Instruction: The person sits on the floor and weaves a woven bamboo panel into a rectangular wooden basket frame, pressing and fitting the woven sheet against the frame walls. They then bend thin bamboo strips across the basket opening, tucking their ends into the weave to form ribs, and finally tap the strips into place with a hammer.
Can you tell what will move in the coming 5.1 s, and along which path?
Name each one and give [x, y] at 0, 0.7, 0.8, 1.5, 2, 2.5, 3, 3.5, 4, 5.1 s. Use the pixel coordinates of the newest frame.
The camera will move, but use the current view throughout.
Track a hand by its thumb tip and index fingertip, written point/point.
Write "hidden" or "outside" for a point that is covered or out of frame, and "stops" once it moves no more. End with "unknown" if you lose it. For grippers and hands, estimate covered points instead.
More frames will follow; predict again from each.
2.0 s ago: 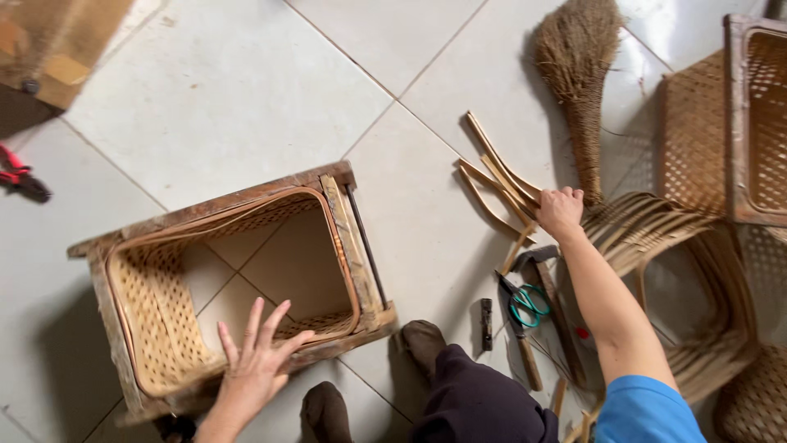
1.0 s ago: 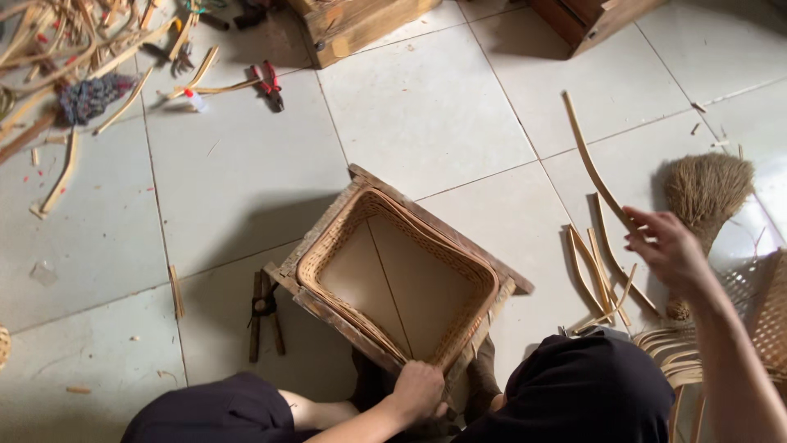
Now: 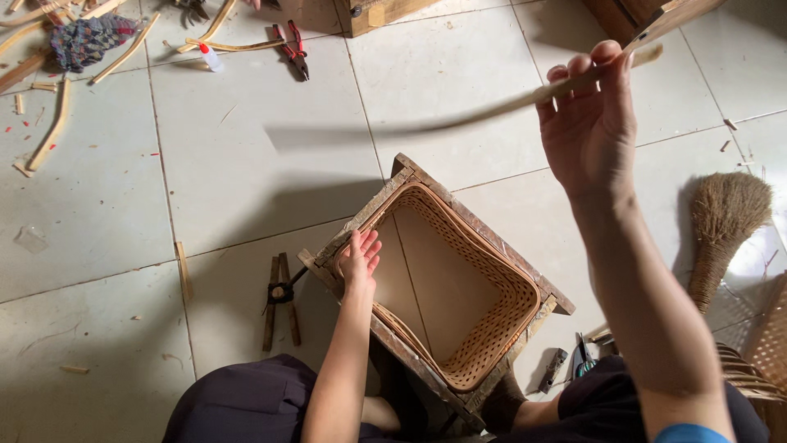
long bamboo strip: [492, 112] [417, 278] [420, 278] [496, 256] [479, 259] [446, 263] [451, 266] [449, 254] stops
long bamboo strip: hidden hidden hidden hidden hidden hidden hidden [617, 307] [724, 203] [442, 279]
bent bamboo strip: [637, 271] [637, 271] [637, 271] [637, 271] [637, 271] [637, 271] [620, 279] [608, 284] [603, 218] [582, 189]
left hand: [355, 230]/[368, 233] [355, 230]/[364, 235] [355, 231]/[364, 235] [503, 299]/[501, 280] [497, 298]/[495, 280] [478, 301]/[473, 291] [463, 293]/[456, 294] [441, 401]/[441, 389] [482, 340]/[478, 309] [489, 336]/[489, 322]
right hand: [617, 67]/[600, 66] [369, 201]/[375, 222] [371, 199]/[375, 218] [445, 182]/[448, 186] [416, 207]/[419, 197] [393, 224]/[397, 226] [549, 206]/[541, 190] [644, 339]/[646, 334] [734, 192]/[704, 202] [416, 236]/[424, 236]

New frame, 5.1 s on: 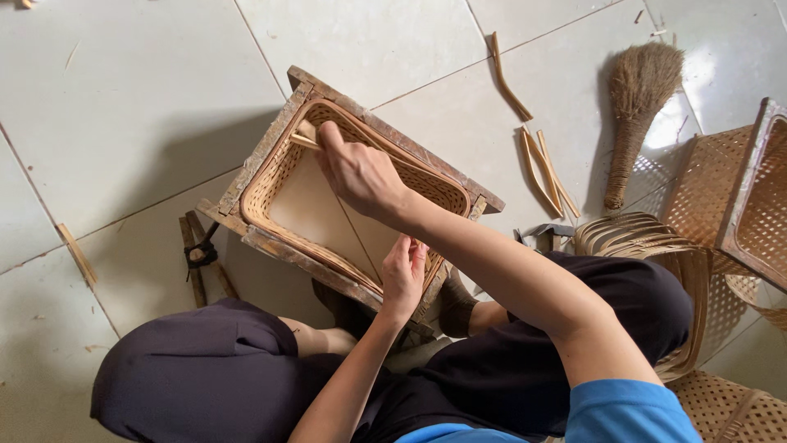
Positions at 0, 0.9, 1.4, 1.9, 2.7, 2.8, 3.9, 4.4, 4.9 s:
wooden frame with woven basket: [353, 207] [353, 207] [353, 207] [353, 207] [353, 207] [353, 207] [353, 207] [356, 199] [361, 144]
long bamboo strip: [363, 194] [353, 205] [349, 206] [368, 203] [365, 207] [365, 207] [373, 195] [383, 145] [383, 145]
left hand: [421, 242]/[419, 229] [402, 231]/[399, 218] [395, 225]/[398, 228] [408, 225]/[403, 222] [406, 230]/[398, 220] [406, 229]/[398, 221] [413, 217]/[408, 217] [397, 267]/[426, 251] unknown
right hand: [322, 153]/[332, 151] [322, 180]/[323, 175] [285, 165]/[266, 156] [301, 165]/[285, 153] [296, 174]/[285, 163] [295, 174]/[282, 162] [327, 179]/[312, 157] [405, 322]/[392, 281] [442, 210]/[431, 197]

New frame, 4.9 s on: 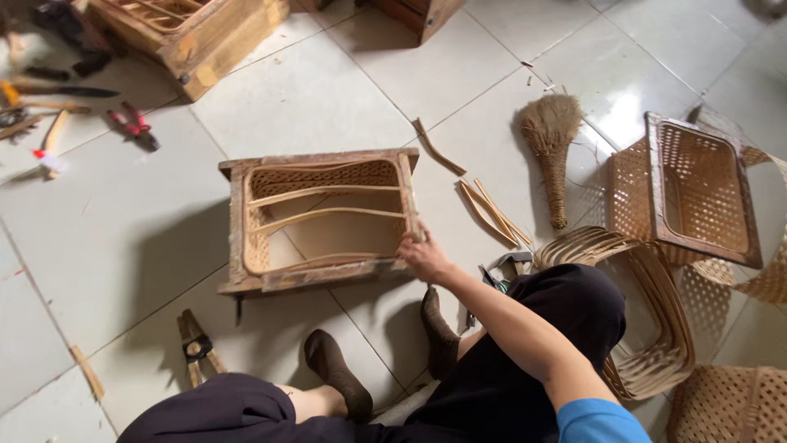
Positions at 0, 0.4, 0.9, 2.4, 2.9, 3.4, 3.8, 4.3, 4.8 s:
wooden frame with woven basket: [325, 219] [328, 208] [314, 231] [341, 194] [347, 178] stops
knife with wooden handle: hidden hidden [504, 309] [473, 234] [462, 230] [466, 241] [463, 237] [463, 229] [458, 231]
left hand: outside/[464, 440] outside/[417, 340] [314, 317]/[314, 280] [374, 289]/[364, 274] [374, 287]/[365, 273] [350, 270]/[349, 267] [377, 288]/[373, 277] [378, 291]/[392, 287] [377, 285]/[375, 276]
right hand: [408, 261]/[396, 252] [386, 242]/[368, 216] [495, 304]/[494, 297] [428, 280]/[418, 265] [416, 283]/[411, 277] [416, 287]/[413, 280] [421, 285]/[412, 268] [417, 279]/[408, 270] [413, 282]/[410, 283]

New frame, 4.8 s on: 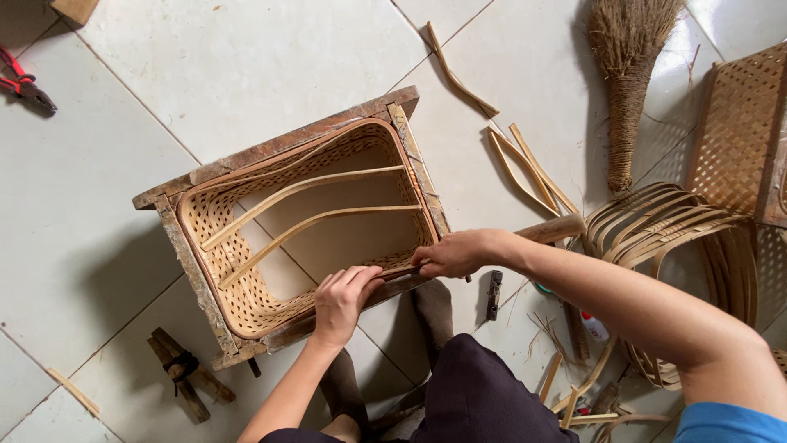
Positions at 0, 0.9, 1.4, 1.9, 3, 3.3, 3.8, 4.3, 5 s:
short bamboo strip: [544, 170] [544, 170] [544, 170] [544, 170] [513, 148] [443, 194] [405, 227] [401, 223] [391, 224]
short bamboo strip: [516, 181] [516, 181] [516, 181] [516, 181] [516, 181] [516, 181] [516, 181] [516, 181] [524, 161]
knife with wooden handle: [492, 249] [493, 297] [485, 305] [491, 297] [500, 267] stops
left hand: [379, 282]/[376, 270] [381, 279]/[376, 268] [379, 280]/[373, 266] [382, 284]/[375, 269] [391, 326]/[380, 294] [393, 322]/[382, 297] [387, 316]/[379, 301] [333, 174]/[328, 164] [361, 308]/[348, 287]
right hand: [424, 272]/[420, 263] [430, 290]/[412, 260] [439, 292]/[412, 261] [439, 285]/[412, 257] [496, 132]/[494, 119] [435, 117]/[424, 120] [388, 158]/[389, 165] [369, 169]/[377, 170] [478, 126]/[484, 116]

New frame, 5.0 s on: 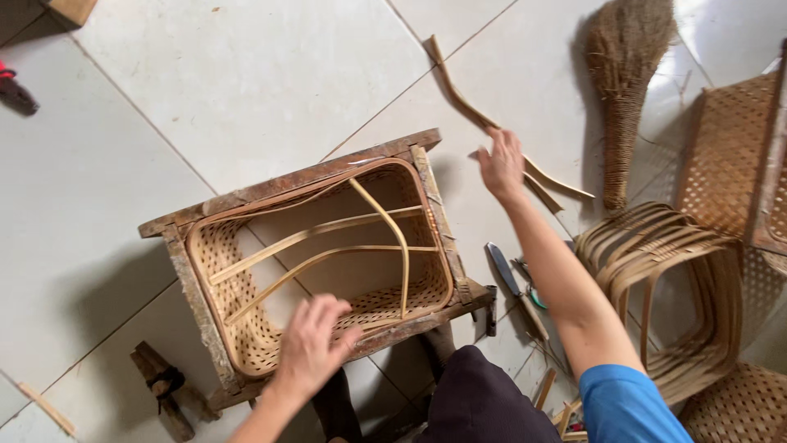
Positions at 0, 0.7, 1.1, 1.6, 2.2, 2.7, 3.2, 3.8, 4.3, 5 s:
short bamboo strip: [523, 178] [385, 229] [359, 258] [368, 254] [360, 252] stops
short bamboo strip: [548, 180] [548, 180] [548, 180] [548, 180] [548, 180] [540, 168] [347, 251] [339, 254] [351, 254] [350, 258]
left hand: [358, 322]/[345, 300] [364, 350]/[352, 327] [375, 347]/[351, 320] [315, 192]/[309, 179] [298, 188]/[301, 182] [342, 364]/[324, 336] [345, 351]/[329, 330] [329, 258]/[313, 247] [293, 192]/[289, 186] [291, 191]/[290, 187]
right hand: [477, 142]/[484, 132] [396, 162]/[387, 158] [357, 185]/[357, 192] [346, 197]/[354, 200] [344, 211]/[337, 181] [516, 151]/[518, 147] [348, 165]/[331, 160] [327, 187]/[330, 189] [334, 204]/[337, 198] [330, 213]/[328, 203]

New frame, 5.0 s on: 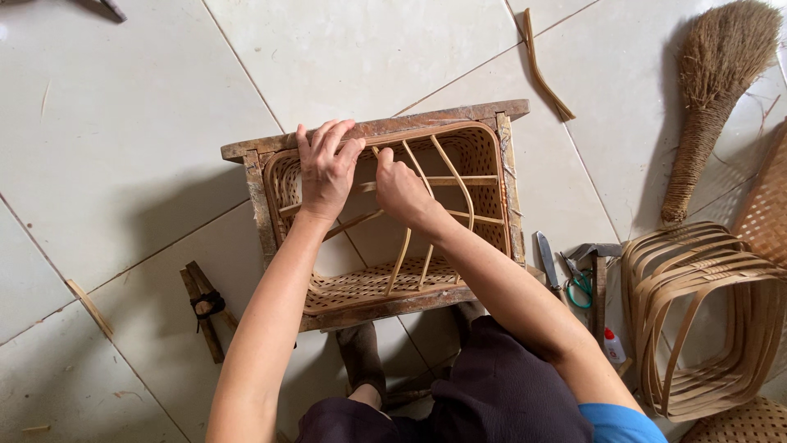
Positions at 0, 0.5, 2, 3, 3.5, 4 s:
bent bamboo strip: [539, 71] [539, 71] [368, 219] [375, 225] [361, 236] [361, 223]
left hand: [357, 148]/[358, 144] [348, 155]/[352, 147] [329, 140]/[326, 139] [326, 150]/[321, 144] [311, 164]/[315, 158] [288, 191]/[285, 166]
right hand: [387, 178]/[388, 167] [394, 187]/[383, 167] [349, 134]/[335, 135] [349, 180]/[355, 177] [345, 198]/[340, 164] [586, 291]/[606, 282]

